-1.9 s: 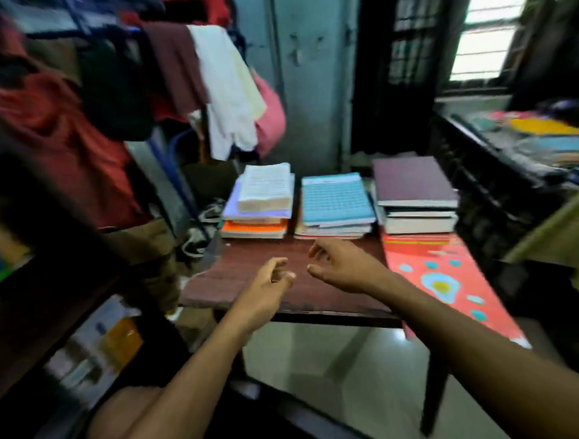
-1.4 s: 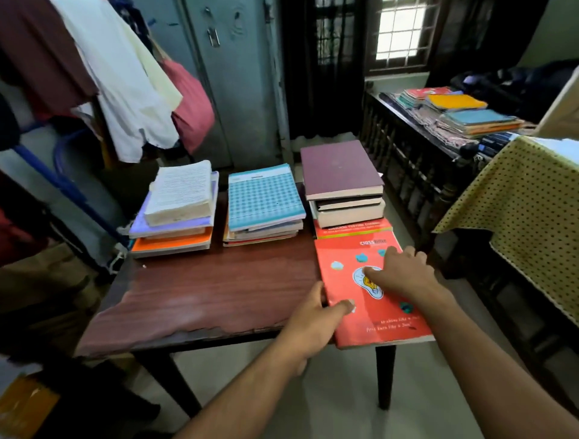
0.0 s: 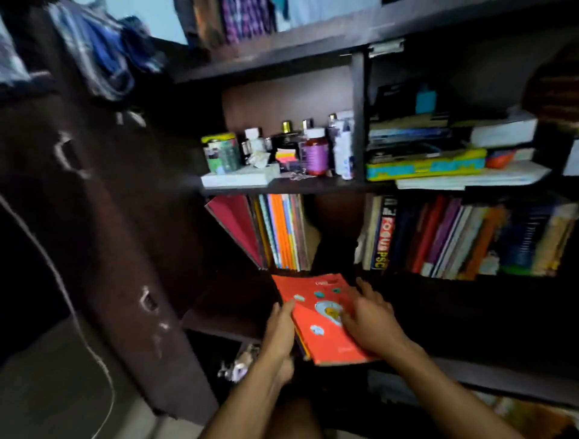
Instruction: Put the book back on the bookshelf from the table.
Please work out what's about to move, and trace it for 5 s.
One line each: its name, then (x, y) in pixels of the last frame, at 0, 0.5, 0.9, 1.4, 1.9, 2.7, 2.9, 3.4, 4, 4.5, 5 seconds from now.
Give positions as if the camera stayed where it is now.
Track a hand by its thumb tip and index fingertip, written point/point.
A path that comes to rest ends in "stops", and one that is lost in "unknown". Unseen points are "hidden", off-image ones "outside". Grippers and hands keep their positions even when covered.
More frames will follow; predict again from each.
red notebook with light bulb cover: (326, 319) (323, 320) (294, 298) (293, 294) (294, 288) (296, 286) (296, 285) (298, 284) (263, 287) (224, 286) (228, 248)
yellow notebook with black spine: (302, 346) (236, 324) (193, 286) (209, 251) (196, 254) (229, 225) (240, 218) (248, 218) (226, 232) stops
left hand: (300, 303)/(302, 302) (232, 322)/(216, 302) (190, 304)/(164, 286) (207, 279)/(192, 263) (206, 286)/(184, 278) (241, 247)/(224, 223) (253, 242)/(244, 217) (256, 240)/(246, 215) (244, 292)/(240, 280) (220, 293)/(207, 272) (226, 246)/(219, 230)
right hand: (339, 312)/(344, 287) (294, 356)/(298, 305) (290, 314)/(273, 289) (279, 309)/(277, 292) (283, 315)/(282, 291) (282, 306)/(282, 279) (283, 303)/(284, 276) (283, 301)/(284, 275) (270, 326)/(275, 287) (271, 322)/(270, 301) (292, 292)/(299, 273)

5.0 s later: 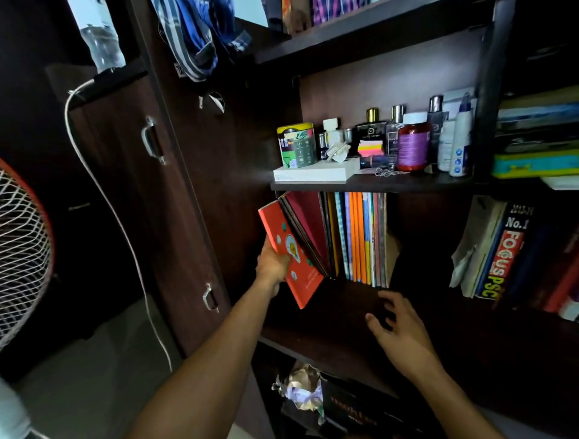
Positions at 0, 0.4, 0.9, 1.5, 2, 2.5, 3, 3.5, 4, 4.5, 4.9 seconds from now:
red notebook with light bulb cover: (291, 253) (294, 246) (312, 232) (319, 234) (324, 235) (334, 233) (324, 253) (330, 236) (322, 217) (322, 223) (322, 222)
yellow notebook with black spine: (303, 235) (307, 230) (329, 224) (338, 226) (345, 228) (354, 228) (348, 249) (338, 232) (330, 217) stops
row of thin colourful notebooks: (356, 237) (354, 236) (352, 236) (358, 235) (356, 236) (366, 239) (383, 250) (361, 237) (350, 235) stops
left hand: (290, 251)/(283, 232) (299, 234)/(286, 220) (303, 210)/(325, 213) (315, 193)/(314, 192) (310, 193)/(328, 197) (346, 190)/(364, 204) (340, 211)/(349, 226) (324, 218)/(351, 229) (319, 224)/(319, 225) (338, 229)/(333, 227) (345, 228)/(324, 220)
right hand: (367, 316)/(376, 293) (380, 262)/(393, 251) (375, 263)/(383, 244) (370, 265)/(383, 243) (369, 267)/(383, 242) (375, 268)/(392, 249) (390, 262)/(436, 240) (358, 244)/(394, 210) (339, 246)/(381, 211) (342, 245)/(380, 213) (343, 243)/(380, 214)

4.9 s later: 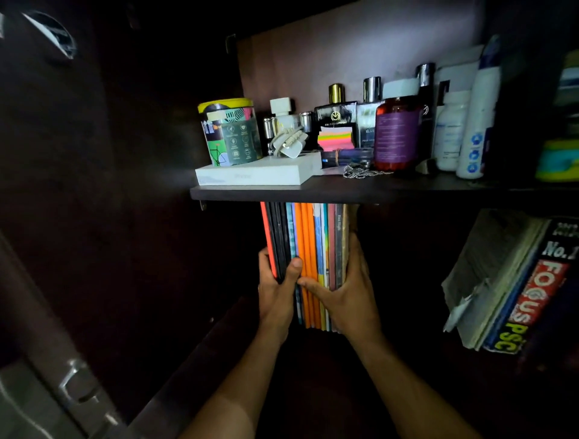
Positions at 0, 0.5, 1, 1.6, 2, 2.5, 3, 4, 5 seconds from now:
red notebook with light bulb cover: (270, 244) (264, 256) stops
yellow notebook with black spine: (277, 243) (280, 261) stops
row of thin colourful notebooks: (309, 261) (311, 277) stops
left hand: (302, 254)/(274, 240) (274, 278)/(258, 273) unknown
right hand: (299, 276)/(351, 231) (325, 314)/(374, 251) unknown

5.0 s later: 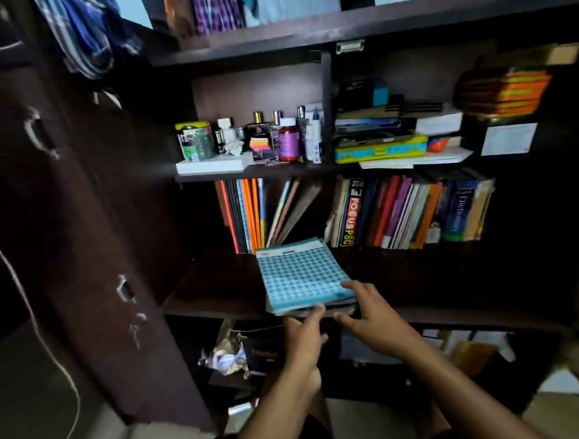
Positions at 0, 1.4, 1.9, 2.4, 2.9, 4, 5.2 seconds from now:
teal checkered notebook with white band: (302, 276) (230, 243) (205, 235) stops
teal checkered notebook with edu games logo: hidden (323, 293) (334, 265) stops
stack of books with black dictionary on top: (308, 310) (296, 319) (296, 319) hidden hidden hidden hidden
row of thin colourful notebooks: (256, 214) (256, 214) (256, 214) (275, 204) (292, 205) (299, 213) (318, 218)
purple checkered notebook: hidden hidden (246, 206) (246, 206) (246, 206) (246, 206) (279, 220)
left hand: (322, 306)/(311, 310) (231, 265)/(228, 265) (215, 259)/(207, 258) (217, 258)/(209, 256) (222, 258)/(214, 259) stops
right hand: (334, 315)/(340, 284) (282, 281)/(282, 256) (251, 250)/(242, 238) (254, 254)/(248, 240) (256, 251)/(247, 234) (265, 245)/(255, 240) (261, 222)/(283, 226)

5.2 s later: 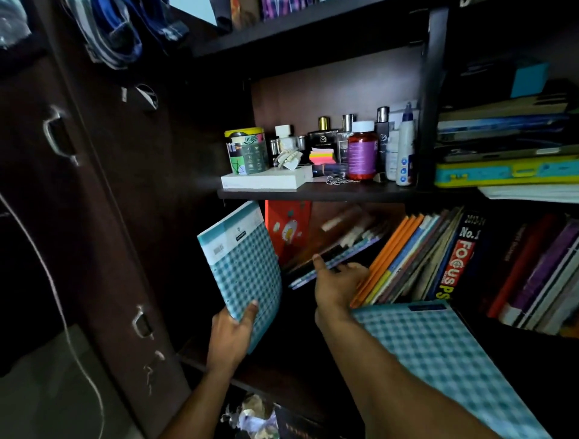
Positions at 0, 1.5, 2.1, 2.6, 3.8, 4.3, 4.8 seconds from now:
red notebook with light bulb cover: (288, 231) (288, 231) (290, 223) (231, 223) (246, 244) stops
teal checkered notebook with white band: (244, 270) (222, 269) (241, 265) (227, 269) (225, 268) (224, 270) (220, 270)
purple checkered notebook: (339, 257) (291, 233) (326, 220) (293, 251) (283, 241) stops
left hand: (254, 302)/(249, 300) (238, 301)/(235, 302) (241, 301)/(233, 299) (232, 304)/(225, 297) (229, 306)/(224, 298) (232, 306)/(223, 300) (233, 301)/(229, 298)
right hand: (315, 257)/(344, 266) (240, 228)/(283, 202) (290, 232)/(328, 214) (244, 242)/(260, 215) (310, 289)/(307, 280) (316, 303)/(275, 282) (304, 299)/(282, 278)

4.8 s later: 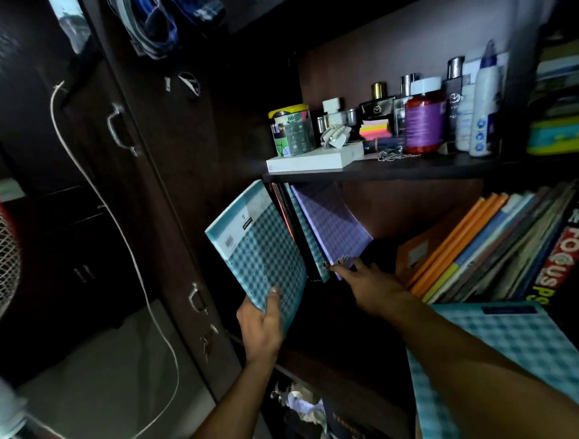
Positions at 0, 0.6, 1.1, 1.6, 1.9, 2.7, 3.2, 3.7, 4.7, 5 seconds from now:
teal checkered notebook with white band: (261, 253) (275, 262) (290, 260) (318, 238) (317, 236) (314, 231) stops
teal checkered notebook with edu games logo: (493, 362) (493, 362) (493, 362) (493, 362) (493, 362) (493, 362) (505, 420) (507, 395) (320, 235) (269, 239)
purple checkered notebook: (333, 224) (331, 223) (339, 219) (348, 221) (343, 226) stops
left hand: (274, 286)/(272, 282) (271, 286)/(273, 280) (285, 287)/(286, 283) (319, 249)/(303, 247) (314, 260)/(299, 251) (357, 297)/(359, 293) (379, 315)/(369, 292) (376, 302)/(369, 295) (314, 277)/(312, 277) (278, 282)/(273, 276)
right hand: (353, 288)/(329, 265) (345, 290)/(326, 263) (351, 269)/(361, 266) (348, 275)/(366, 281) (345, 282)/(359, 278) (348, 300)/(338, 278) (398, 320)/(391, 308) (407, 304)/(399, 289) (307, 225)/(297, 207) (343, 290)/(328, 263)

